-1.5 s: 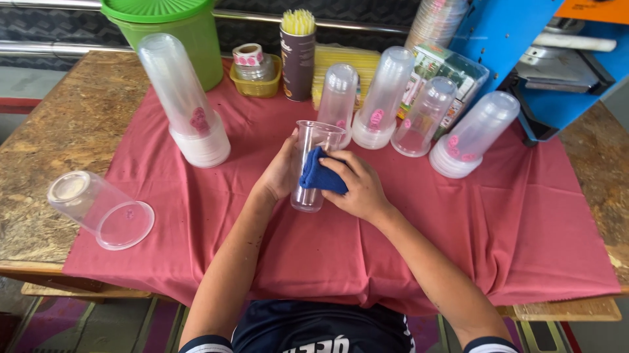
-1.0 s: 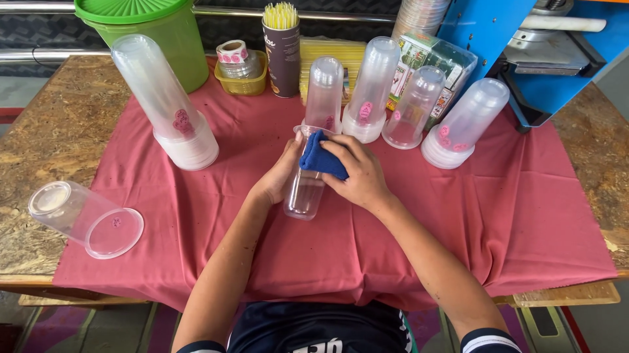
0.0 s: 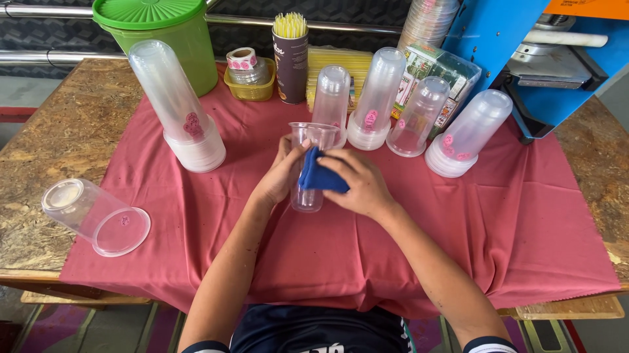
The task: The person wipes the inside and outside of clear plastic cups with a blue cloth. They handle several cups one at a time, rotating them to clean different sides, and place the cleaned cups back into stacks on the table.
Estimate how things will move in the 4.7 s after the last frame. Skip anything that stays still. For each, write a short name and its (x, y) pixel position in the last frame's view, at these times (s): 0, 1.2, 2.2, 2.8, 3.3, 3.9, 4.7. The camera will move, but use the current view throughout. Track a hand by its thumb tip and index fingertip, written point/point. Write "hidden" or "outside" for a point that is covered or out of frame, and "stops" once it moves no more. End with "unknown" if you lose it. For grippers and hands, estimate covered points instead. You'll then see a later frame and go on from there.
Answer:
clear plastic cup with pink sticker: (310, 167) (298, 154) (306, 156) (313, 142) (288, 138) (267, 139) (272, 138)
blue cloth: (321, 174) (338, 159) (350, 153) (353, 149) (349, 155) (321, 180) (321, 188)
left hand: (306, 144)/(302, 139) (324, 169)/(318, 129) (329, 172)/(328, 131) (327, 161)/(304, 121) (301, 136)/(261, 106) (236, 126)/(263, 128) (246, 125)/(259, 127)
right hand: (323, 190)/(319, 161) (334, 167)/(334, 141) (346, 158)/(349, 132) (349, 151)/(355, 127) (344, 157)/(352, 132) (317, 182)/(318, 174) (311, 187)/(317, 190)

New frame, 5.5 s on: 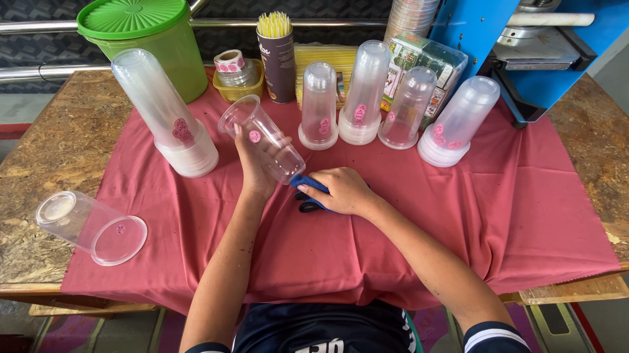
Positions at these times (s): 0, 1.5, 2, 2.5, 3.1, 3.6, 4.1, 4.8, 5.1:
clear plastic cup with pink sticker: (262, 140) (263, 139) (261, 138) (261, 140) (258, 138) (263, 140) (286, 139) (270, 124) (268, 126)
blue cloth: (312, 187) (310, 185) (313, 183) (310, 185) (315, 178) (328, 167) (333, 157) (328, 183) (330, 183)
left hand: (232, 126)/(250, 123) (237, 125)/(257, 125) (231, 124)/(253, 123) (230, 128)/(245, 129) (224, 127)/(244, 128) (237, 125)/(253, 126) (292, 133)/(264, 109) (296, 136)/(248, 111) (286, 136)/(248, 115)
right hand: (302, 187)/(310, 189) (302, 186)/(312, 186) (304, 181)/(315, 183) (300, 187)/(312, 185) (307, 176)/(317, 179) (318, 159)/(328, 165) (325, 150)/(331, 145) (305, 193)/(309, 164) (307, 184)/(312, 150)

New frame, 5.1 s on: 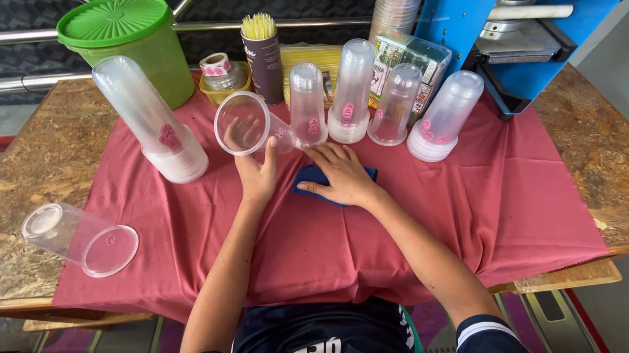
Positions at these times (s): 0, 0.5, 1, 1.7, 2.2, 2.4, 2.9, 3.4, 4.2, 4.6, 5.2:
clear plastic cup with pink sticker: (258, 128) (278, 137) (288, 131) (289, 131) (288, 133) (289, 131) (286, 128) (290, 123) (315, 126) (328, 124) (342, 115)
left hand: (277, 138)/(237, 118) (269, 145)/(263, 128) (271, 143)/(273, 133) (276, 140)/(276, 134) (276, 140)/(276, 133) (271, 142)/(270, 131) (267, 140)/(245, 119) (264, 136)/(269, 125) (307, 160)/(288, 126) (316, 165)/(293, 124) (313, 166)/(295, 127)
right hand: (299, 185)/(303, 150) (301, 171)/(306, 132) (303, 172)/(315, 130) (304, 172)/(314, 132) (303, 173)/(313, 132) (303, 172)/(316, 130) (303, 171)/(324, 138) (309, 160)/(330, 126) (310, 163)/(326, 131) (310, 168)/(325, 130) (311, 155)/(331, 124)

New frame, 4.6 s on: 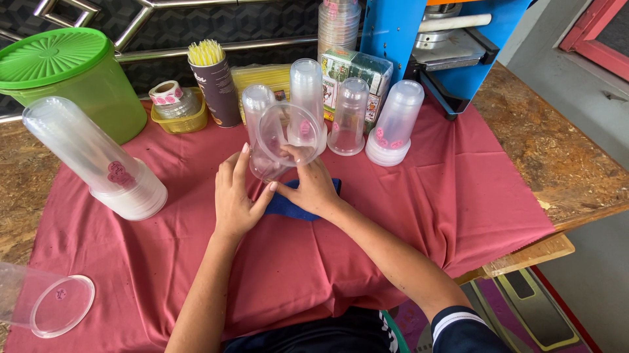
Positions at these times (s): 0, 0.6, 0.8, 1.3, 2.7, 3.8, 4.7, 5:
clear plastic cup with pink sticker: (283, 142) (296, 132) (293, 132) (291, 136) (282, 143) (230, 159) stops
left hand: (276, 184)/(246, 147) (274, 184)/(250, 149) (274, 181)/(249, 149) (274, 177)/(248, 147) (254, 176)/(232, 143) (179, 167)/(173, 142) (182, 162)/(177, 139) (191, 160)/(180, 143)
right hand: (271, 187)/(281, 148) (270, 174)/(286, 141) (268, 177)/(283, 144) (291, 155)/(310, 125) (330, 138)/(321, 123) (281, 167)/(277, 136) (280, 165)/(273, 144) (281, 165)/(276, 144)

